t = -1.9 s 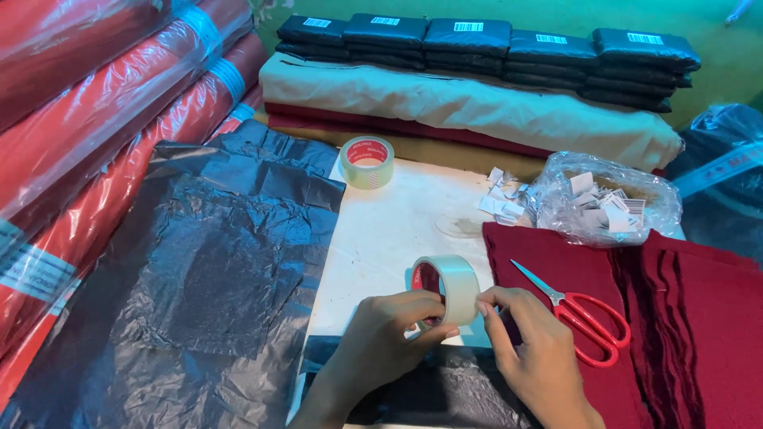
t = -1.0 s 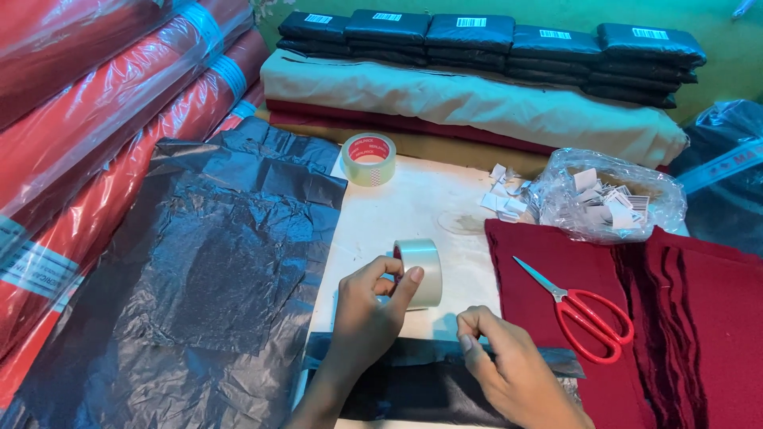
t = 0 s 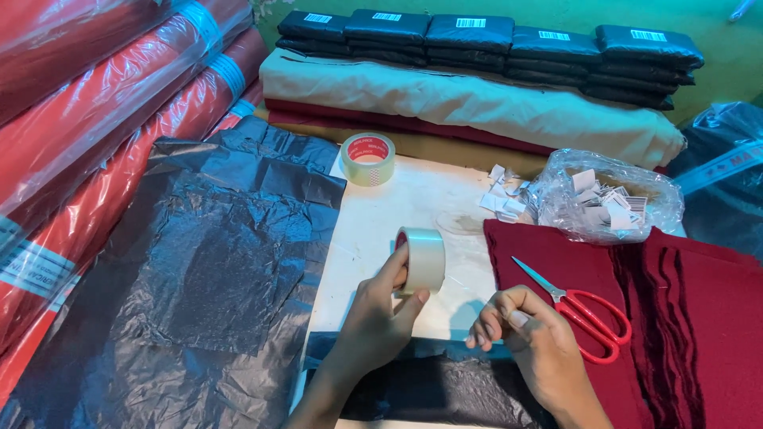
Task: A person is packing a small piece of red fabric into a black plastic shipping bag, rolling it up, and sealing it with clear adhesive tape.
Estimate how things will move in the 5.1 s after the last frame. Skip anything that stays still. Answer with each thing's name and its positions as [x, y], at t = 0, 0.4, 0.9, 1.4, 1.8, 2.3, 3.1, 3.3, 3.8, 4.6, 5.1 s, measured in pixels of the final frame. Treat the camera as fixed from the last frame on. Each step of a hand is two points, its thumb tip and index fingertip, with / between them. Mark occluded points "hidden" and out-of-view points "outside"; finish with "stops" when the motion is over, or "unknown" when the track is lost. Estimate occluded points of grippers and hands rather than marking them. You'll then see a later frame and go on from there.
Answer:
clear tape roll with red core: [421, 260] [411, 271] [425, 277] [424, 276] [425, 281] [421, 272] [418, 281] [419, 280] [430, 281] stops
left hand: [430, 293]/[423, 245] [414, 269]/[421, 251] [420, 281]/[429, 252] [416, 271]/[426, 252] [409, 262]/[423, 262] [423, 276]/[427, 260] [425, 276]/[430, 258] [423, 281]/[429, 256] [435, 307]/[439, 267] [425, 288]/[439, 284] [424, 285]/[439, 278]
right hand: [508, 309]/[506, 325] [510, 308]/[504, 326] [487, 306]/[479, 321] [488, 304]/[502, 297] [492, 299]/[499, 316] [493, 295]/[487, 277] [479, 306]/[475, 297] [489, 299]/[480, 282] [492, 296]/[494, 301] [522, 215]/[521, 209] [499, 244]/[486, 235]

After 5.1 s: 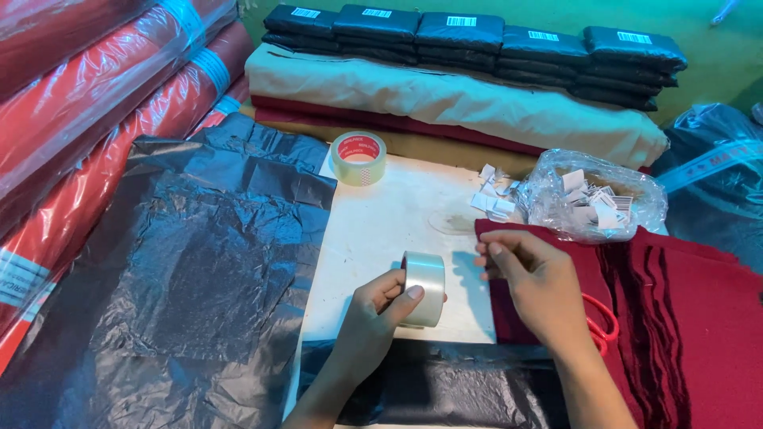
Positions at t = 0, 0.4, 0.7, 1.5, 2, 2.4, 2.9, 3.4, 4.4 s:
clear tape roll with red core: [422, 288] [424, 290] [426, 288] [427, 288] [445, 282] [444, 273] [442, 283] [444, 281] [446, 275]
left hand: [419, 288]/[434, 281] [421, 292]/[434, 285] [423, 293]/[437, 290] [426, 292]/[438, 283] [439, 300]/[441, 280] [446, 308]/[455, 282] [441, 307]/[454, 281] [450, 313]/[452, 308] [444, 313]/[453, 306]
right hand: [494, 246]/[480, 237] [518, 231]/[547, 203] [533, 238]/[545, 213] [495, 267]/[481, 261] [452, 298]/[440, 305] [461, 300]/[439, 292] [458, 303]/[434, 291] [477, 306]/[445, 289] [478, 303]/[450, 282]

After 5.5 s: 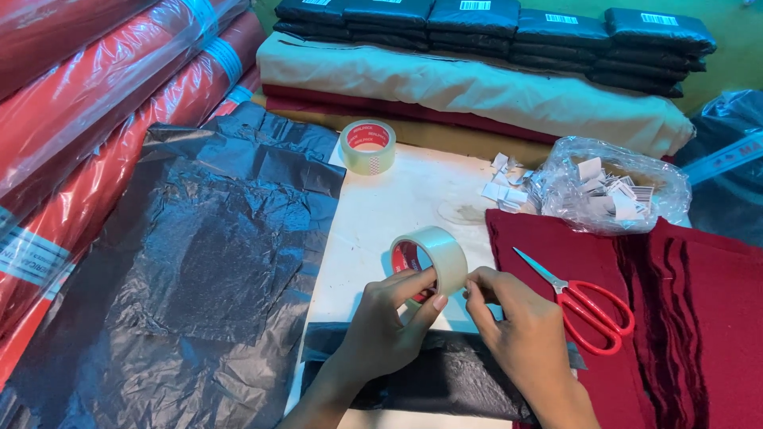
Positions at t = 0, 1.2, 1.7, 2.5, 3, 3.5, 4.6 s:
clear tape roll with red core: [429, 262] [431, 270] [444, 264] [448, 267] [443, 280] [445, 296] [455, 294]
left hand: [446, 295]/[441, 296] [448, 302]/[446, 291] [445, 291]/[453, 260] [444, 289]/[440, 242] [448, 297]/[422, 275] [457, 300]/[460, 273] [464, 299]/[464, 268]
right hand: [471, 288]/[474, 280] [469, 288]/[468, 276] [465, 298]/[466, 285] [470, 292]/[466, 277] [474, 282]/[478, 271] [473, 275]/[484, 253] [567, 319]/[553, 273]

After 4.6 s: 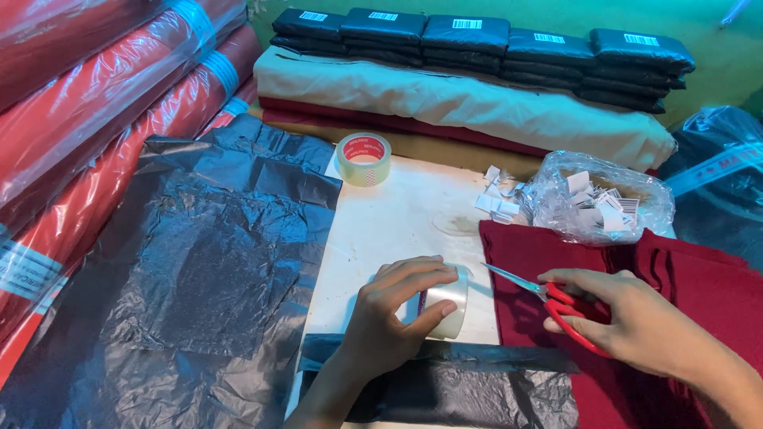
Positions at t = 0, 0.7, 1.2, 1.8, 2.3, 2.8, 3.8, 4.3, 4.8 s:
clear tape roll with red core: [444, 302] [443, 308] [444, 307] [444, 306] [444, 303] [442, 302] [443, 262] stops
red-handled scissors: [558, 299] [530, 307] [524, 307] [532, 306] [568, 296] stops
short strip of clear tape: hidden hidden [457, 279] [452, 267] [438, 245] [427, 240] [428, 284] [455, 348] [465, 347]
left hand: [453, 306]/[452, 276] [456, 312]/[455, 279] [454, 312]/[454, 280] [451, 313]/[451, 270] [453, 313]/[444, 293] [449, 316]/[447, 296] [413, 292]/[427, 277] [447, 372]/[447, 336] [451, 397]/[449, 343]
right hand: [553, 326]/[539, 281] [523, 353]/[498, 280] [522, 346]/[495, 285] [530, 344]/[506, 282] [565, 308]/[575, 286] [473, 322]/[471, 314] [459, 382]/[439, 351] [473, 373]/[474, 372] [473, 352]/[472, 354]

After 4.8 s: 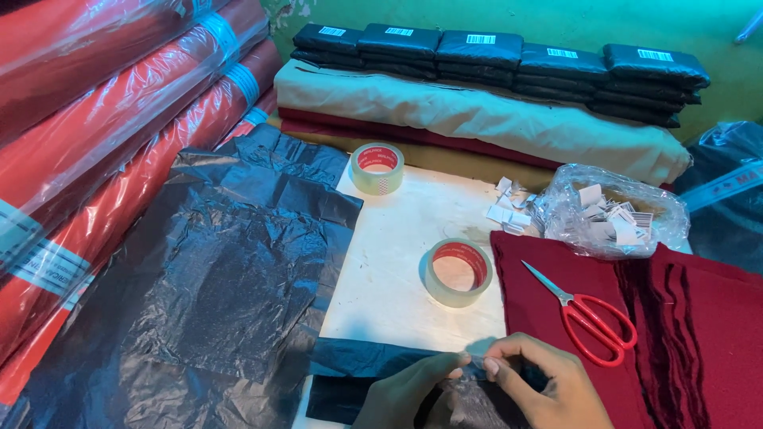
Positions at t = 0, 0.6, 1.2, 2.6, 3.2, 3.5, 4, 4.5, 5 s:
rolled black plastic package: [447, 396] [451, 392] [448, 386] [448, 392] [464, 392] [456, 400] [504, 360] [460, 377] [441, 377]
short strip of clear tape: [478, 356] [480, 383] [450, 364] hidden hidden hidden hidden hidden hidden
left hand: [464, 405]/[462, 351] [463, 410]/[452, 378] [452, 418]/[444, 392] [457, 413]/[453, 389] [477, 385]/[469, 354] [499, 390]/[489, 358] [505, 324]/[506, 321] [465, 335]/[467, 325] [442, 317]/[437, 307]
right hand: [486, 361]/[485, 364] [488, 366]/[505, 377] [461, 369]/[468, 363] [468, 402]/[450, 360] [531, 391]/[532, 383] [535, 396]/[530, 387] [614, 335]/[612, 316] [477, 333]/[474, 324] [454, 331]/[464, 318]

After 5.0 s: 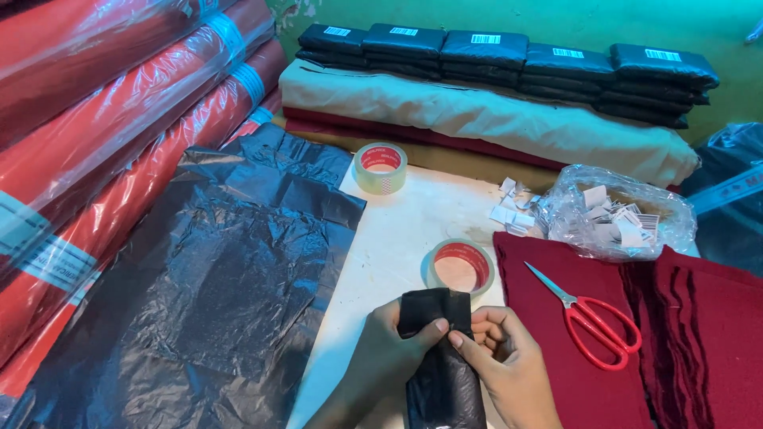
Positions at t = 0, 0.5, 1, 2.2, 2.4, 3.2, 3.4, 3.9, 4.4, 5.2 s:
left hand: [445, 320]/[441, 309] [446, 315]/[441, 314] [439, 302]/[440, 303] [447, 300]/[438, 299] [445, 300]/[437, 299] [442, 300]/[436, 289] [443, 298]/[435, 285] [439, 291]/[433, 283] [445, 307]/[426, 274] [454, 305]/[444, 297]
right hand: [457, 334]/[467, 322] [458, 331]/[468, 332] [461, 337]/[457, 332] [461, 327]/[464, 328] [458, 330]/[465, 327] [461, 333]/[463, 327] [460, 335]/[460, 329] [457, 335]/[451, 334] [458, 335]/[454, 329] [462, 330]/[458, 339]

